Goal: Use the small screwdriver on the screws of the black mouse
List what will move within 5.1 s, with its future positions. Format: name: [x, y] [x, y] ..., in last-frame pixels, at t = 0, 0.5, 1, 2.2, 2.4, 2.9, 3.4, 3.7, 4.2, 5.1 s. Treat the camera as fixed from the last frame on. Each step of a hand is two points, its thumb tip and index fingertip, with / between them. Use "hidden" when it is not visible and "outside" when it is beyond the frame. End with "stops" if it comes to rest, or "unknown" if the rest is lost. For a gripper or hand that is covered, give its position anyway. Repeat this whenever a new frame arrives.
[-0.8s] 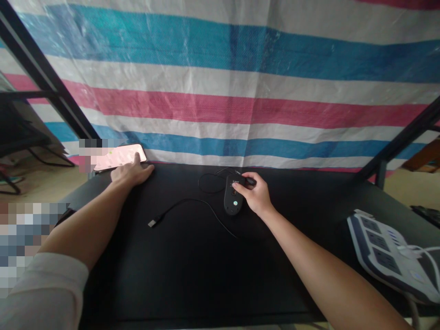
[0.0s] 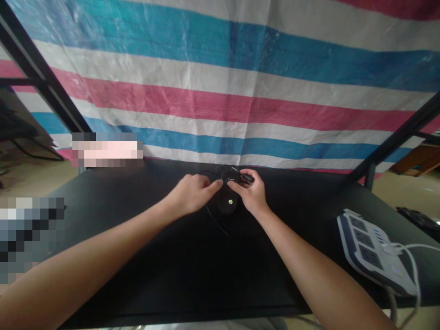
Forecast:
black wired mouse: [228, 192] [222, 188] [211, 182] stops
small black-handled screwdriver: [244, 176] [248, 174] [250, 178] [249, 188] [248, 189] [245, 191] [242, 192] stops
left hand: [220, 178]/[206, 195] [229, 186]/[225, 188] [220, 181]/[212, 180] [225, 194]/[213, 182] [223, 195]/[213, 183] [224, 196]/[214, 182] stops
right hand: [228, 182]/[239, 173] [234, 175]/[243, 171] [241, 173]/[244, 173] [238, 182]/[236, 188] [238, 182]/[235, 189] [236, 185]/[235, 194] [234, 187]/[233, 196] stops

